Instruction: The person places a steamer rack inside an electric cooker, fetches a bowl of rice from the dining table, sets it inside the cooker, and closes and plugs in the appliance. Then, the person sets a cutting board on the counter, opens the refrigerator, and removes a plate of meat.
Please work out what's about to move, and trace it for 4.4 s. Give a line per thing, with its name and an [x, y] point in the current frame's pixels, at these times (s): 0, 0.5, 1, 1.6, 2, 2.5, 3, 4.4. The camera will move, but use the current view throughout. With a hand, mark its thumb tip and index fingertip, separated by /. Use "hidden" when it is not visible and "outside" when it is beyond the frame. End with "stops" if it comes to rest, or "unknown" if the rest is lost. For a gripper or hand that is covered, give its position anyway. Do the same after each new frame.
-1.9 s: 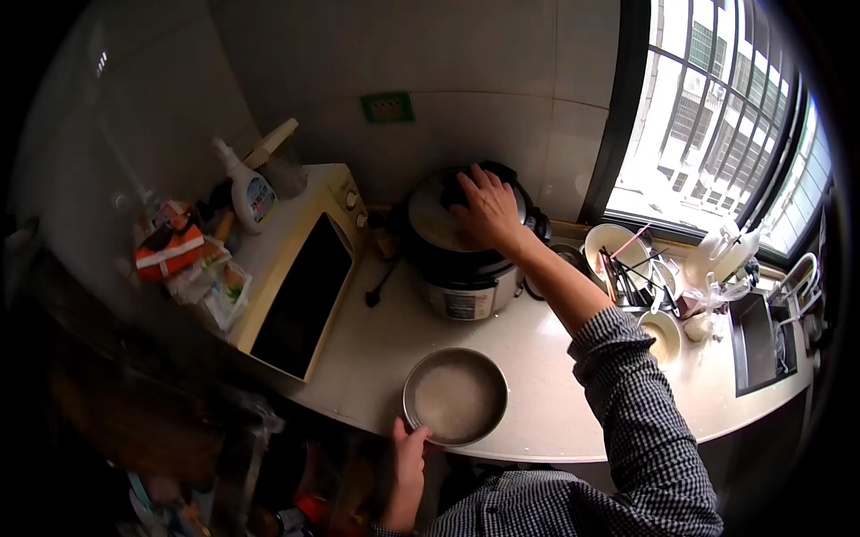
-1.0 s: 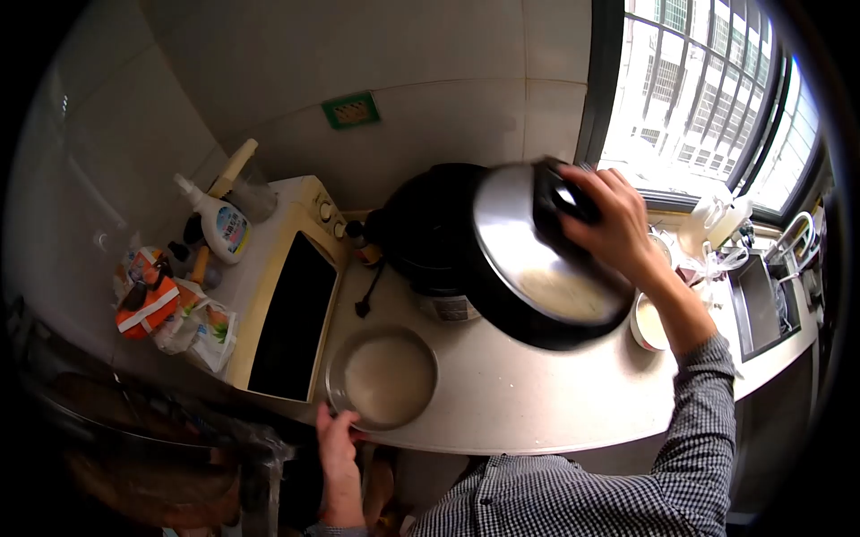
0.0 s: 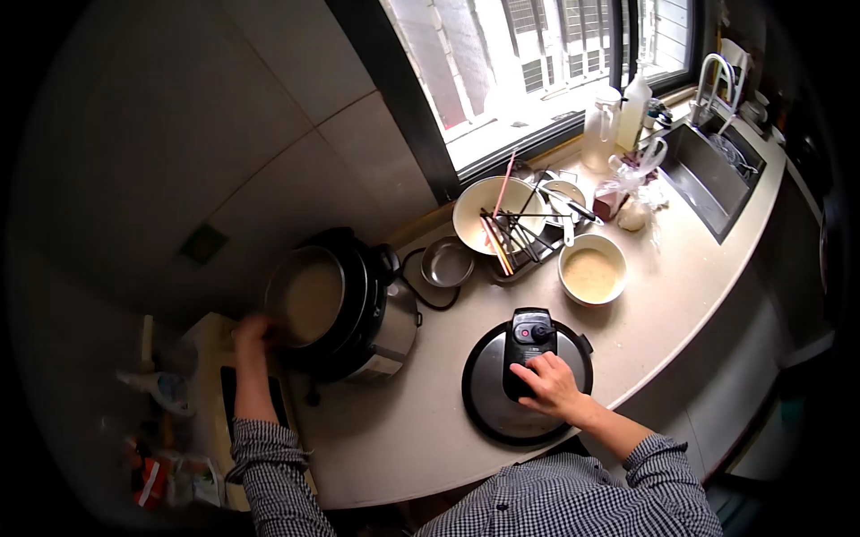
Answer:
steel bowl of rice and water: [306, 297] [329, 308] [327, 301] [353, 297] hidden hidden hidden hidden
purple dishcloth: hidden hidden hidden [645, 168] [645, 168] [645, 168] [645, 168] [696, 201]
left hand: [271, 319]/[267, 314] [294, 322]/[288, 317] [296, 282]/[283, 271] [340, 358]/[327, 346] [446, 393]/[430, 385] [654, 313]/[646, 299] [700, 229]/[695, 211] [712, 176]/[706, 173]
right hand: [525, 400]/[516, 369] [522, 399]/[516, 366] [525, 398]/[519, 364] [533, 401]/[526, 366] [615, 384]/[619, 361] [719, 421]/[723, 411] [763, 339]/[764, 330] [739, 162]/[737, 164]

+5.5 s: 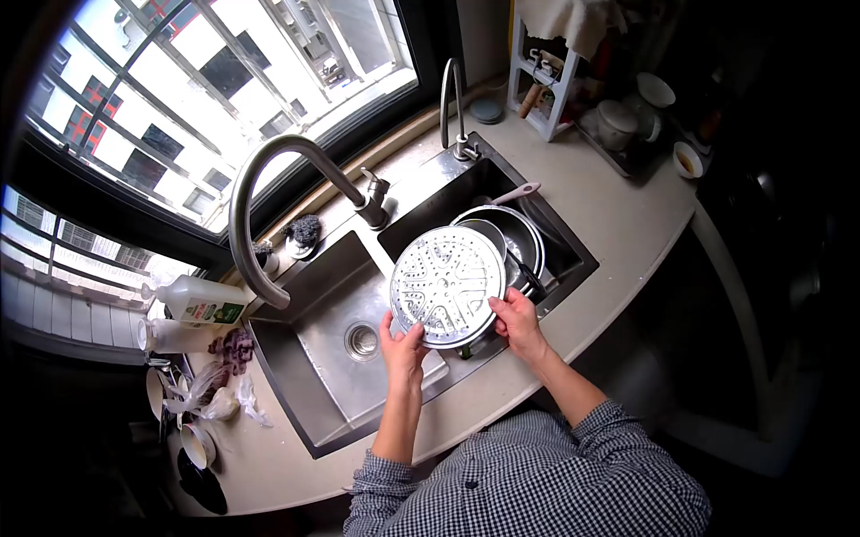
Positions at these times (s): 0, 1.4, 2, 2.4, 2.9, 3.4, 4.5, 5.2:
perforated steel steamer rack: [445, 285] [317, 346] [344, 381] [330, 404] [349, 333] [351, 305] [318, 372] [372, 322]
perforated steel steamer rack: hidden [490, 257] [465, 259] stops
left hand: [419, 325]/[392, 312] [303, 388]/[292, 387] [319, 437]/[312, 431] [313, 460]/[301, 452] [322, 372]/[313, 368] [327, 322]/[319, 320] [286, 421]/[277, 419] [305, 449]/[298, 440]
right hand: [490, 298]/[491, 301] [522, 268]/[528, 257] [405, 383]/[400, 375] [379, 369]/[376, 358] [359, 171]/[366, 167] [374, 172]/[376, 174] [309, 413]/[303, 394] [334, 360]/[354, 344]

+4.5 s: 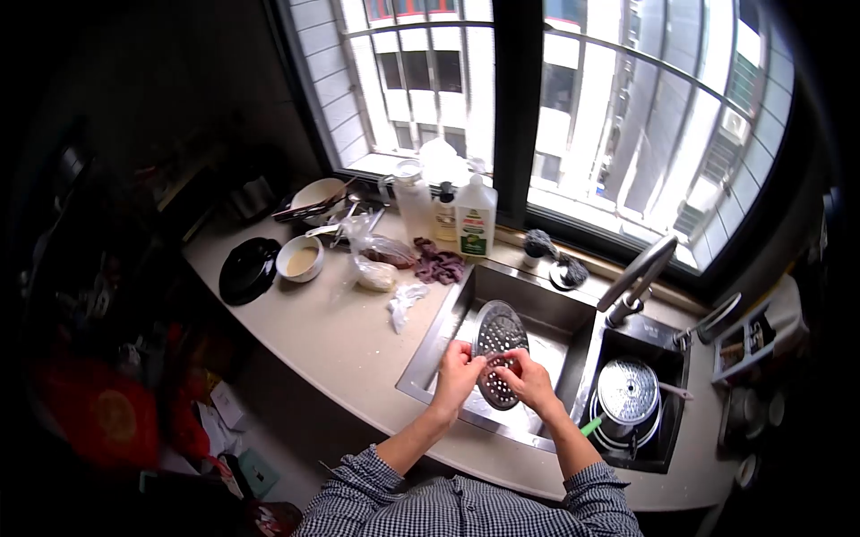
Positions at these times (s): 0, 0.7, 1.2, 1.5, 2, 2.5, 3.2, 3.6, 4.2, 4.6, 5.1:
perforated steel steamer rack: [500, 353] [524, 372] [500, 366] [505, 326] [431, 331] [249, 184] [241, 173] [230, 173] hidden hidden hidden
left hand: [481, 357]/[476, 348] [436, 382]/[438, 371] [265, 443]/[264, 438] [226, 444]/[226, 441] [208, 344]/[210, 342] [200, 312]/[202, 312] [197, 258]/[199, 257] [204, 250]/[207, 249] [218, 253]/[222, 253] [232, 286]/[237, 287] [275, 418]/[281, 417]
right hand: [498, 371]/[507, 357] [518, 360]/[536, 366] [493, 357]/[516, 370] [493, 316]/[492, 331] [433, 324]/[432, 335] [241, 199]/[251, 211] [234, 172]/[242, 172] [226, 175]/[229, 170] [258, 333]/[261, 332] [229, 410]/[235, 416] [240, 501]/[239, 501]

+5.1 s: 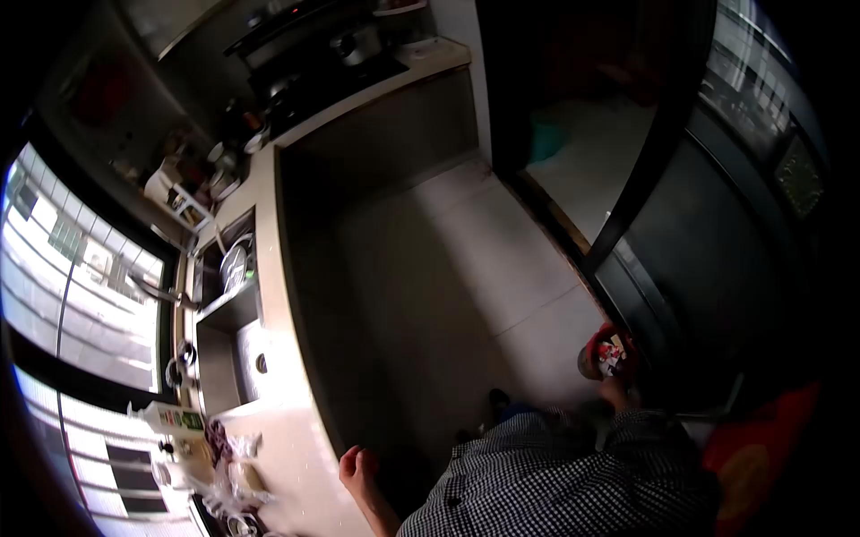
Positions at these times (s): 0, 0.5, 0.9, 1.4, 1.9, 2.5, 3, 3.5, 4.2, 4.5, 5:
left hand: [361, 451]/[359, 449] [385, 270]/[384, 269] [432, 148]/[432, 149] [515, 95]/[515, 97] [575, 75]/[575, 77] [635, 65]/[635, 67] [664, 65]/[664, 66] [707, 81]/[707, 83] [757, 120]/[757, 122] [772, 135]/[771, 137] [776, 146]/[776, 147]
right hand: [597, 386]/[601, 387] [572, 316]/[572, 319] [574, 271]/[575, 276] [584, 197]/[586, 203] [618, 141]/[618, 146] [626, 182]/[624, 185] [696, 123]/[696, 127] [695, 142]/[693, 142] [761, 141]/[762, 143] stops

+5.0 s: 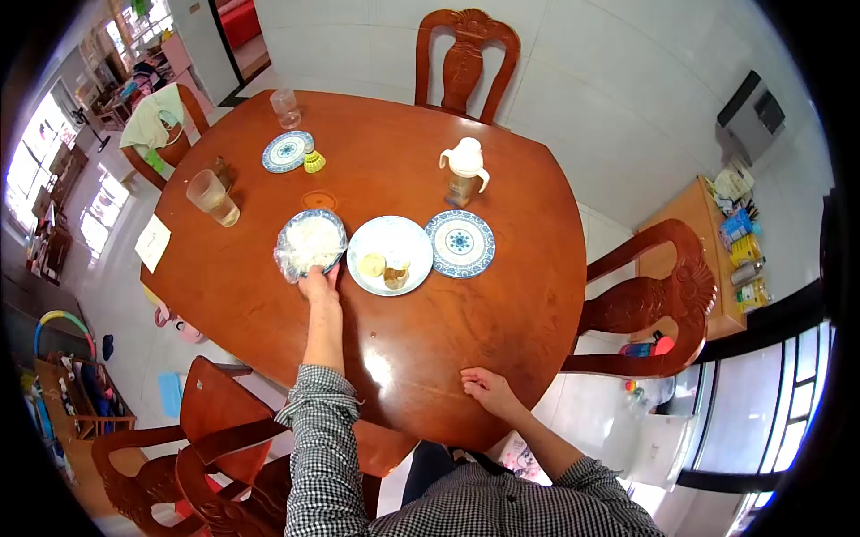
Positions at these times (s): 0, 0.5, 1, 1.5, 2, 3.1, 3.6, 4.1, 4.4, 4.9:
blue patterned bowl of cooked rice: [312, 244] [417, 362] [583, 485] outside outside [721, 525] [745, 487] [761, 443] [764, 416] [778, 373]
clear plastic wrap: [306, 246] [412, 360] [583, 481] outside outside hidden [721, 527] [751, 471] [763, 437] [778, 396]
left hand: [320, 265]/[306, 257] [396, 382]/[392, 362] [553, 495]/[558, 475] outside outside [724, 523]/[724, 520] [747, 486]/[747, 483] [762, 446]/[761, 440] [766, 419]/[765, 413] [780, 373]/[779, 369]
right hand: [466, 384]/[464, 375] [447, 407]/[473, 349] [594, 497]/[601, 493] outside outside unknown

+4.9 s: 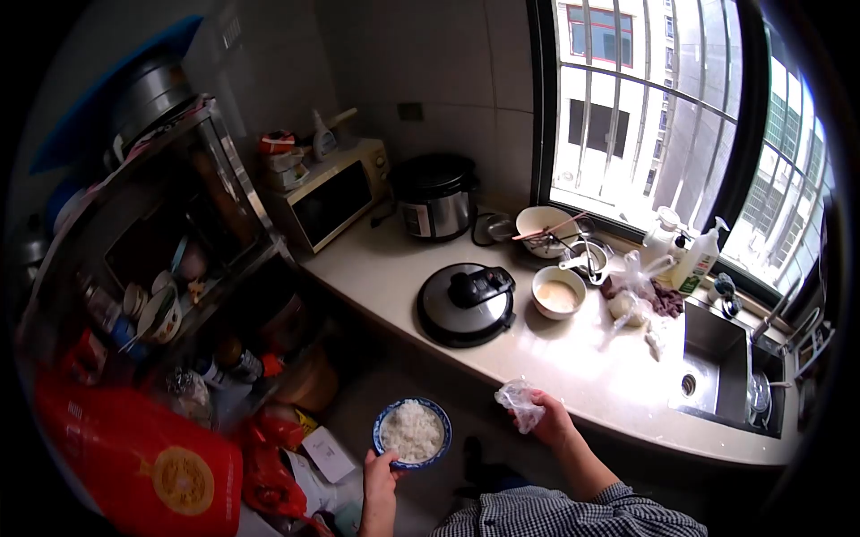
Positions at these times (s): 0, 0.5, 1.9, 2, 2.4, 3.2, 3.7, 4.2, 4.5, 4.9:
black and silver cooker lid: [465, 303] [465, 303] [465, 303] [465, 297] [462, 229] [464, 307] stops
blue patterned bowl of cooked rice: [411, 432] [378, 259] [433, 179] stops
clear plastic wrap: [520, 404] [424, 290] [396, 294] stops
left hand: [395, 454]/[388, 441] [361, 265]/[360, 254] [410, 168]/[408, 161] [408, 167]/[405, 158] [406, 202]/[409, 194] [437, 196]/[445, 191] [435, 188]/[444, 186] [443, 189]/[446, 190] stops
right hand: [537, 399]/[521, 390] [424, 277]/[426, 263] [446, 276]/[457, 266] [449, 267]/[459, 259] [448, 198]/[455, 190] [446, 280]/[453, 267] [446, 280]/[455, 267] [453, 276]/[461, 262] [574, 310]/[575, 307] [667, 357]/[678, 359]

